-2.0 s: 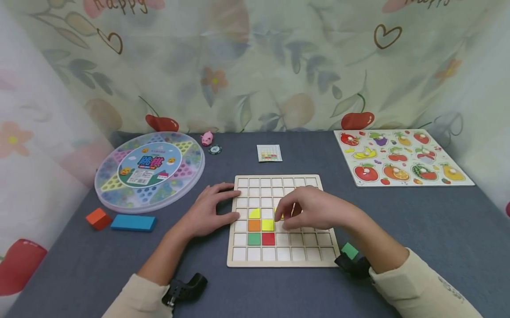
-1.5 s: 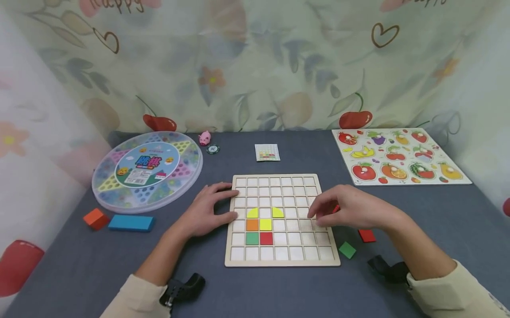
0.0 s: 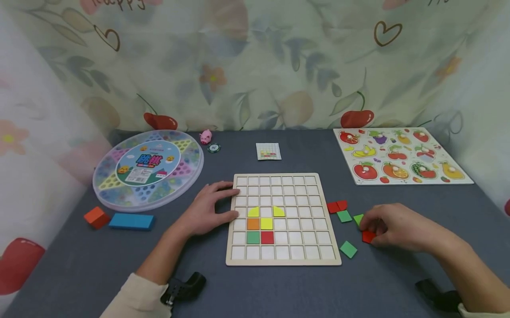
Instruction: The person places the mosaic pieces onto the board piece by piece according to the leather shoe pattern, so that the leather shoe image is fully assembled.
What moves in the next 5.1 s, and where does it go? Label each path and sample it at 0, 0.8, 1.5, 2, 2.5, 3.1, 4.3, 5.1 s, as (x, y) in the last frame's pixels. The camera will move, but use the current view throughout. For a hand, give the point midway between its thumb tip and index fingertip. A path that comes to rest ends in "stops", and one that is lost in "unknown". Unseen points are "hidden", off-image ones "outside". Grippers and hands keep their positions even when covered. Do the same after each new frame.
red square mosaic tile: (368, 237) (354, 230) (313, 212) (290, 224) (279, 234) (281, 238) stops
right hand: (361, 235) (349, 228) (308, 210) (287, 219) (279, 227) (279, 232) (282, 228) (336, 218)

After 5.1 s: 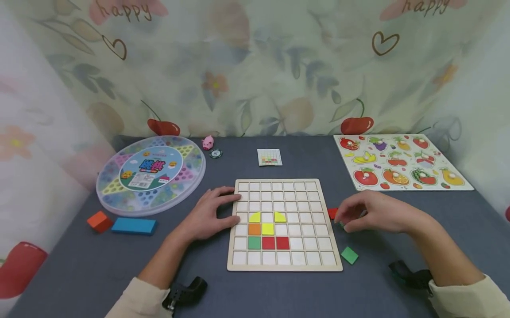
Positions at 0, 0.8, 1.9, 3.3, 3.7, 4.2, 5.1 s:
light green square mosaic tile: hidden (362, 226) (348, 220) (297, 241) stops
right hand: (337, 223) (356, 224) (343, 214) (292, 235) (293, 236) (296, 232) (341, 239)

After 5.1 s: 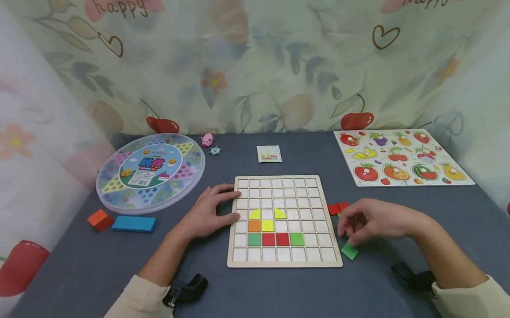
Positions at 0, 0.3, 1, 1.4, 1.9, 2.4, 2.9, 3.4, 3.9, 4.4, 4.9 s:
green square mosaic tile: (350, 251) (349, 251) (348, 245) (334, 235) (313, 237) stops
right hand: (341, 236) (345, 246) (343, 239) (325, 229) (307, 230) (305, 233) (305, 232) (326, 219) (342, 215) (342, 224) (340, 223)

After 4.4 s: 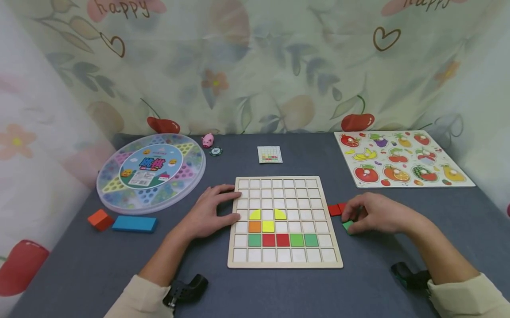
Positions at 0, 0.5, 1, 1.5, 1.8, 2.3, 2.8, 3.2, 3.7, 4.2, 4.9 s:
green square mosaic tile: (348, 226) (344, 226) (327, 215) (303, 217) (286, 224) (282, 227) stops
right hand: (342, 224) (341, 224) (320, 210) (296, 213) (282, 217) (281, 221) (284, 214) (300, 208) (321, 208) (328, 208) (321, 203)

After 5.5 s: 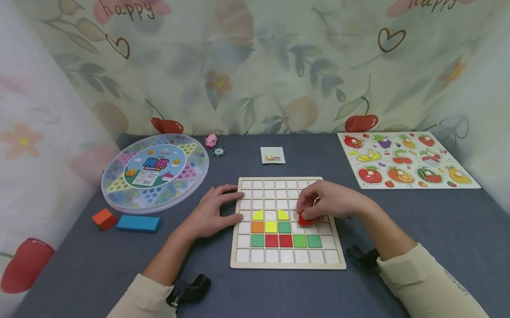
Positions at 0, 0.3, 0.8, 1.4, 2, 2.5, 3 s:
red square mosaic tile: (304, 219) (299, 224) stops
right hand: (300, 214) (294, 219) (294, 222) (311, 208) (337, 203) (341, 209) (336, 205)

